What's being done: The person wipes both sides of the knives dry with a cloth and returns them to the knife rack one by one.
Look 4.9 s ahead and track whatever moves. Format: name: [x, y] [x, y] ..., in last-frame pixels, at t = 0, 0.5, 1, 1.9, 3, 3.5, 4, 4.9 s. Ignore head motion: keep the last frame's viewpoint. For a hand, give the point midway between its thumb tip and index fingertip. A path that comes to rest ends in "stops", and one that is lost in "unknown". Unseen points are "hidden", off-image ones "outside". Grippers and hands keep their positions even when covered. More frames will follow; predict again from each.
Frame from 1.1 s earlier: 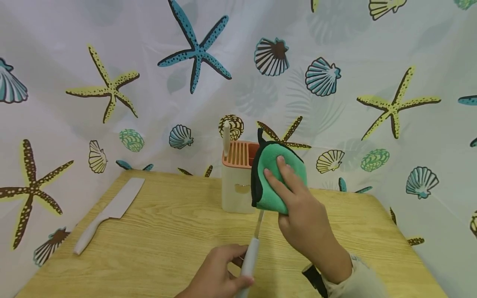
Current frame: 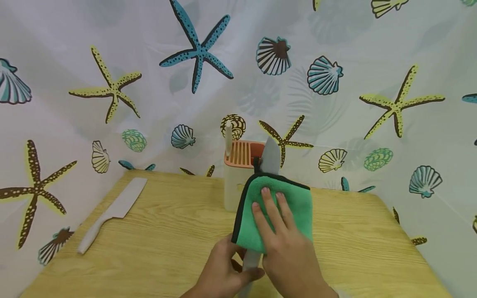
steel-bladed knife with white handle: [253, 255] [261, 223] [253, 186] [270, 229] [257, 248] [270, 227] [252, 204] [224, 180]
green cloth with black trim: [274, 213] [283, 171] [255, 228] [290, 172] [277, 208] [321, 193] [303, 257] [305, 256]
left hand: [264, 248] [269, 256] [253, 235] [262, 266] [261, 258] [264, 261] [247, 222] [225, 180]
right hand: [265, 220] [272, 182] [248, 231] [297, 175] [278, 214] [323, 186] [281, 236] [262, 169]

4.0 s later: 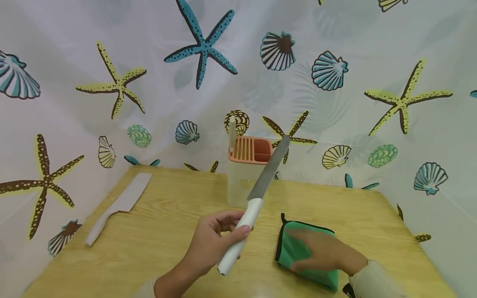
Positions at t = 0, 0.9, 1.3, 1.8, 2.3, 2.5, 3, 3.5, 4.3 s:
steel-bladed knife with white handle: [256, 199] [227, 175] [227, 172] [234, 160] [237, 134] [240, 125] [242, 121] [243, 128] [243, 135]
left hand: [250, 217] [228, 175] [228, 168] [234, 153] [245, 134] [247, 121] [246, 113] [246, 125] [247, 133]
right hand: [284, 232] [265, 165] stops

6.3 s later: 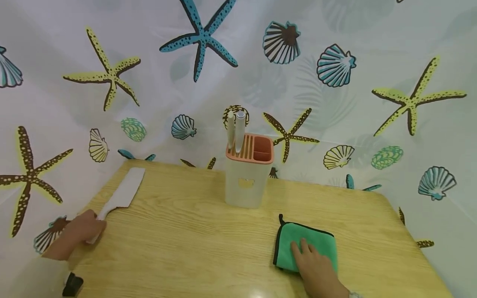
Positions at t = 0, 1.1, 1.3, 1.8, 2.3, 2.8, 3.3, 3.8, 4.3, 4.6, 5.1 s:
white cleaver: [120, 199] [167, 210] [174, 215] [210, 228] [229, 192] [242, 236] [241, 188] [234, 246] [247, 244] [258, 183] [263, 229]
green cloth with black trim: [306, 246] [306, 232] [296, 234] [273, 214] [230, 237] [258, 187] [242, 232] [258, 207] [265, 200] [253, 234] [283, 173]
left hand: [110, 220] [162, 231] [171, 242] [205, 263] [228, 257] [239, 273] [236, 258] [243, 261] [247, 267] [248, 257] [254, 262]
right hand: [295, 252] [309, 224] [300, 219] [268, 207] [230, 245] [256, 201] [240, 240] [256, 215] [261, 211] [243, 240] [280, 184]

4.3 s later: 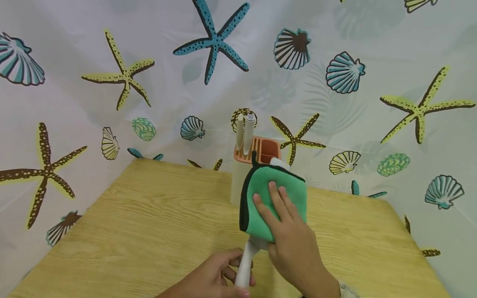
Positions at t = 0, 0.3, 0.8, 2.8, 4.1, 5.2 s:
white cleaver: [257, 243] [269, 184] [273, 229] hidden [255, 193] [254, 197]
green cloth with black trim: [274, 202] [261, 235] [294, 176] [257, 223] [256, 250] [301, 256]
left hand: [254, 267] [255, 258] [261, 263] unknown
right hand: [268, 212] [251, 241] [289, 186] [249, 224] [244, 247] unknown

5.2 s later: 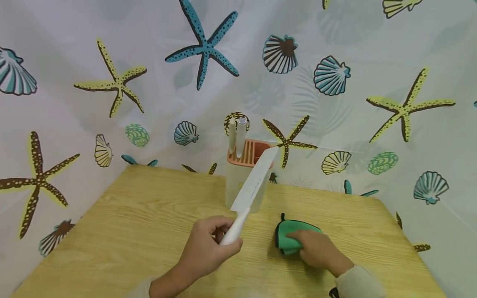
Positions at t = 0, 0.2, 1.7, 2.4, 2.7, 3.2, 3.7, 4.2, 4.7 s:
white cleaver: [247, 198] [241, 191] [236, 178] [235, 174] [243, 164] [251, 132] [251, 131] [250, 141] hidden
left hand: [242, 232] [241, 218] [238, 193] [236, 179] [253, 151] [260, 122] [258, 118] [257, 132] unknown

